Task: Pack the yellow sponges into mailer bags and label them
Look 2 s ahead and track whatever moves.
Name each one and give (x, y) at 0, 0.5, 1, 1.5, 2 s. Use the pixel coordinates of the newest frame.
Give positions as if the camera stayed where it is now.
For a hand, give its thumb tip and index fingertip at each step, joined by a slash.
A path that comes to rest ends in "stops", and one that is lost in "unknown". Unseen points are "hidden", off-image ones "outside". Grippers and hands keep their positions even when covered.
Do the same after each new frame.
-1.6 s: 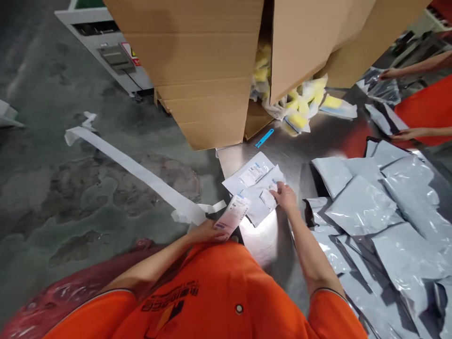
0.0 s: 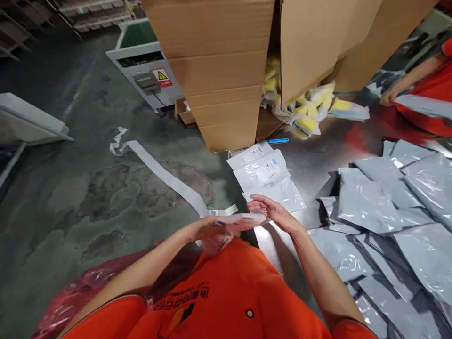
strip of shipping labels: (228, 207) (219, 220) (243, 218) (228, 205) (249, 202)
white shipping label: hidden (239, 204) (273, 205) (273, 185) (265, 175)
right hand: (259, 214)/(247, 197) (245, 209)/(247, 215) (283, 200)/(284, 204) (253, 194)/(264, 186) (354, 198)/(357, 192)

